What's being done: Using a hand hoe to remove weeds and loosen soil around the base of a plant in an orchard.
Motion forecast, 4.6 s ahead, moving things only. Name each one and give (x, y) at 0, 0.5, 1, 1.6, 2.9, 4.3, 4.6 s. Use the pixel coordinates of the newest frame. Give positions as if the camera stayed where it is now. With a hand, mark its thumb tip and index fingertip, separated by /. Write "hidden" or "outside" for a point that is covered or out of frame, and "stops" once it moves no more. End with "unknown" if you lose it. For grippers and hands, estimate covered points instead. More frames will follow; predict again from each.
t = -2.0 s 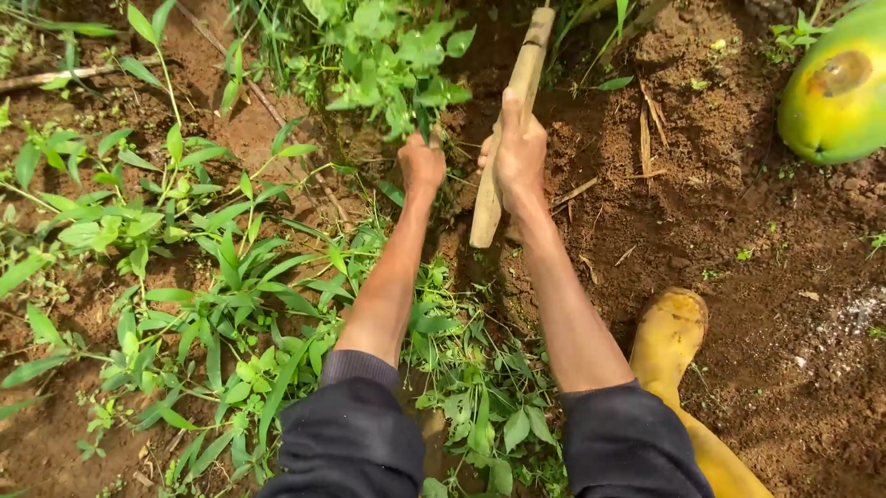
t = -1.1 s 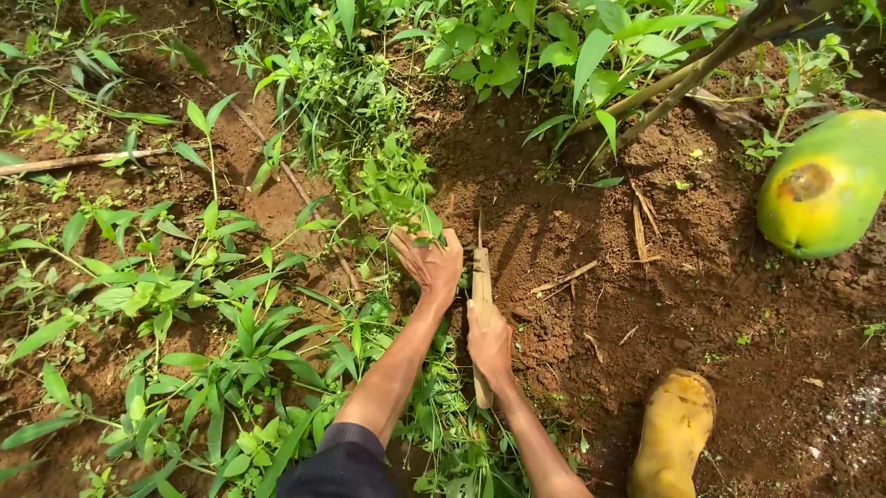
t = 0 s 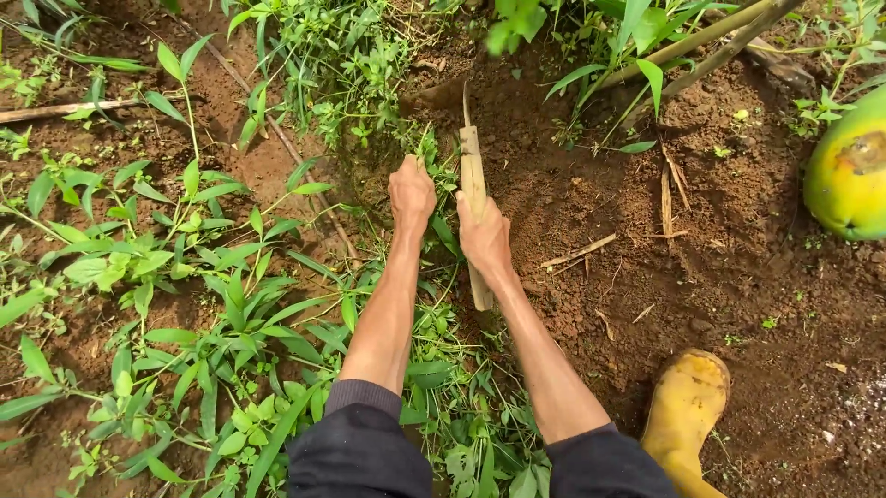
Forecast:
hand hoe with wooden handle: (472, 163) (473, 229) (463, 167) (471, 227) (487, 292) (555, 322) (727, 286)
clump of thin-stemmed weeds: (432, 163) (441, 210) (438, 206) (430, 228) hidden hidden hidden
left hand: (418, 166)/(429, 174) (421, 234)/(428, 241) (446, 219)/(424, 224) (431, 254)/(422, 248) (418, 271)/(407, 255) (437, 258)/(434, 275) (456, 280)/(457, 289)
right hand: (464, 193)/(461, 210) (469, 259)/(471, 274) (451, 197)/(453, 214) (465, 254)/(468, 270) (472, 318)/(464, 327) (531, 353)/(513, 357) (660, 300)/(639, 292)

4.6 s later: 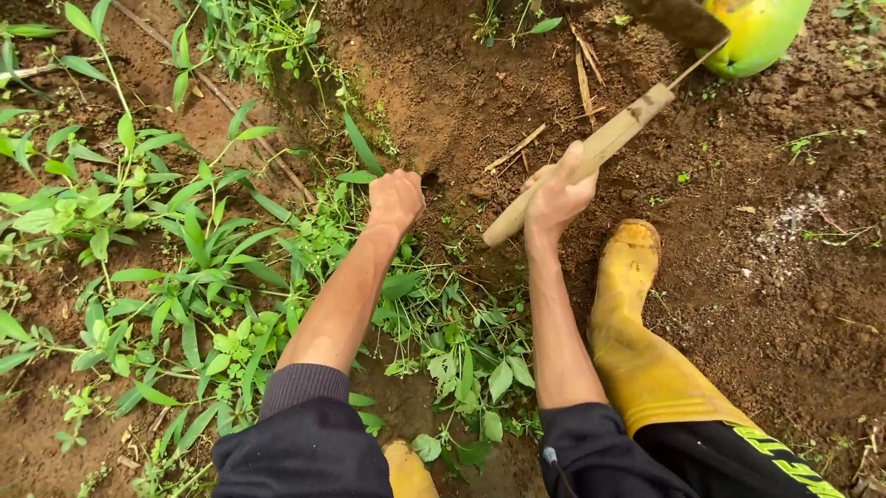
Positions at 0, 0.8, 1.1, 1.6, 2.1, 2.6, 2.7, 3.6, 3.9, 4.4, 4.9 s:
hand hoe with wooden handle: (626, 125) (535, 108) (536, 131) (571, 150) (579, 136) (546, 72) (552, 75) (499, 129) (503, 128) (439, 152) (448, 115)
long-bladed grass weed: hidden hidden hidden hidden (486, 34) (443, 31) (442, 32) (392, 43) (261, 113) (271, 133) (271, 133)
left hand: (409, 195)/(412, 205) (426, 87)/(430, 82) (425, 73)/(431, 63) (474, 27)/(466, 18) (479, 21)/(471, 18) (473, 30)/(472, 39) (473, 32)/(472, 40) (408, 116)/(410, 122) (301, 195)/(316, 205) (315, 225)/(300, 234) (351, 182)/(346, 185)
right hand: (574, 148)/(560, 153) (510, 153)/(520, 161) (514, 166)/(520, 175) (534, 176)/(539, 179) (539, 168)/(540, 172) (517, 123)/(521, 135) (519, 122)/(528, 130) (484, 160)/(482, 171) (482, 160)/(474, 176) (422, 174)/(419, 192) (421, 136)/(414, 149)

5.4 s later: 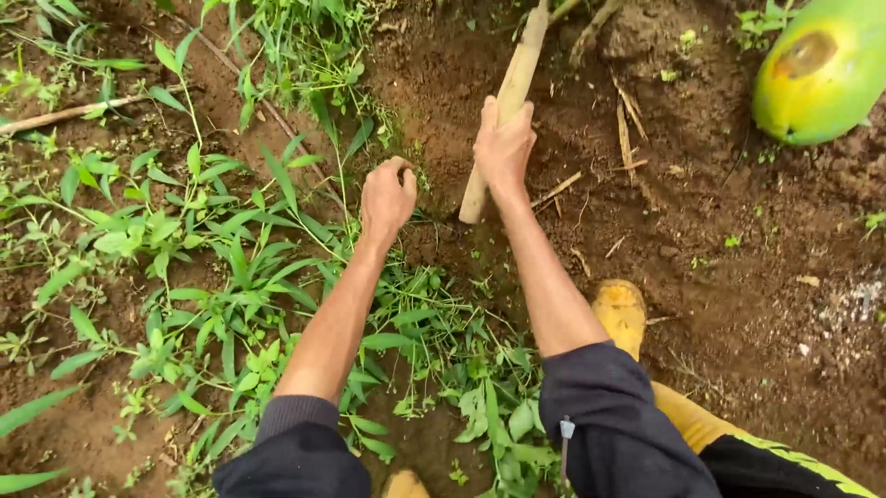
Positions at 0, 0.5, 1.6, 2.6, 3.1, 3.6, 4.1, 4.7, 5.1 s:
hand hoe with wooden handle: (523, 62) (505, 138) (492, 149) (507, 125) (501, 106) (536, 124) (579, 27) (528, 17) (519, 36)
grass weed with broad blades: hidden hidden hidden hidden hidden outside outside (421, 26) (381, 11)
left hand: (410, 182)/(415, 181) (426, 209)/(427, 200) (425, 86)/(427, 99) (471, 33)/(483, 29) outside (494, 19)/(531, 1) (509, 33)/(493, 50) (504, 44)/(504, 70) (478, 52)/(470, 82)
right hand: (493, 106)/(498, 119) (479, 181)/(479, 189) (464, 159)/(471, 178) (480, 134)/(496, 161) (498, 127)/(518, 146) (522, 143)/(539, 158) (548, 90)/(576, 102) (498, 53)/(516, 54) (478, 77)/(504, 86)

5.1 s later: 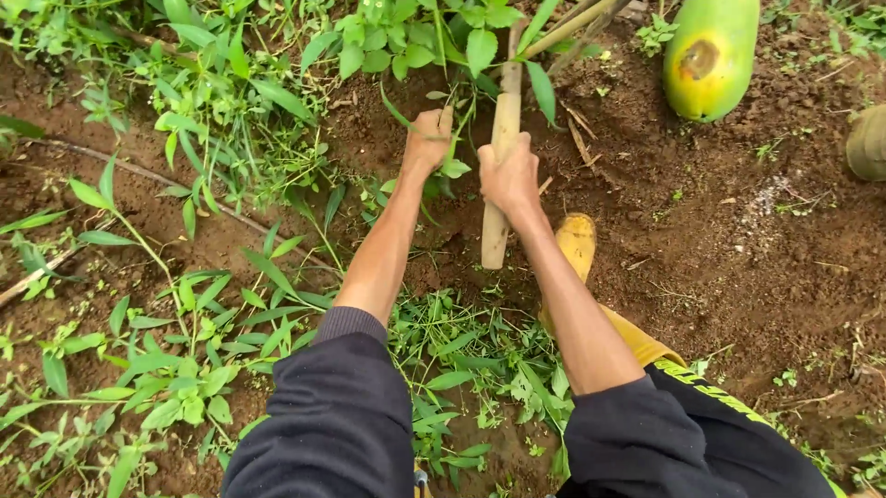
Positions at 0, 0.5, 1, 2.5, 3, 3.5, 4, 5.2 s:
hand hoe with wooden handle: (507, 113) (473, 179) (499, 159) (516, 139) (517, 129) (525, 145) (505, 157) (452, 158)
grass weed with broad blades: (429, 152) (300, 252) (282, 272) hidden hidden hidden hidden hidden
left hand: (446, 114)/(446, 141) (330, 255)/(328, 258) (422, 156)/(413, 132) (502, 98)/(507, 104) (494, 132)/(496, 104) (485, 170)/(502, 167) (515, 155)/(502, 160) (479, 181)/(468, 177)
right hand: (484, 155)/(502, 153) (464, 217)/(472, 217) (484, 200)/(491, 199) (492, 185)/(499, 185) (494, 178)/(502, 177) (506, 183)/(519, 180) (517, 189)/(521, 182) outside/(647, 13)

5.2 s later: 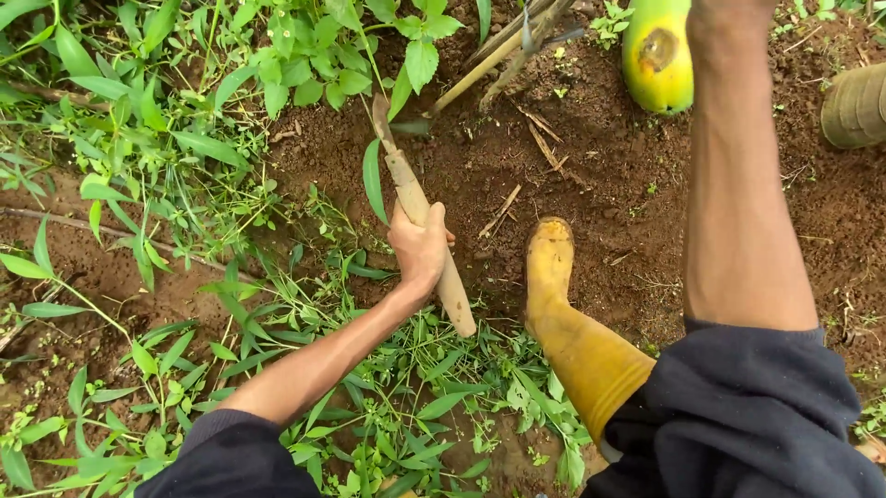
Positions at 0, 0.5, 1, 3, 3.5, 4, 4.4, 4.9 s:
hand hoe with wooden handle: (407, 187) (447, 103) (448, 98) (405, 141) (457, 94) (397, 132) (426, 101) (392, 218)
tied bundle of bamboo stakes: (523, 35) (537, 30) (561, 20) (470, 106) stops
tall broadleaf weed: (332, 53) (332, 53) (332, 53) (272, 237) (271, 230) (273, 234) (262, 262) (207, 319)
left hand: (440, 210)/(428, 204) (476, 121)/(456, 112) (475, 118)/(462, 98) (318, 129)/(334, 146) (333, 125)/(316, 134) (337, 135)/(346, 159) (329, 153)/(337, 192) (282, 268)/(280, 259)

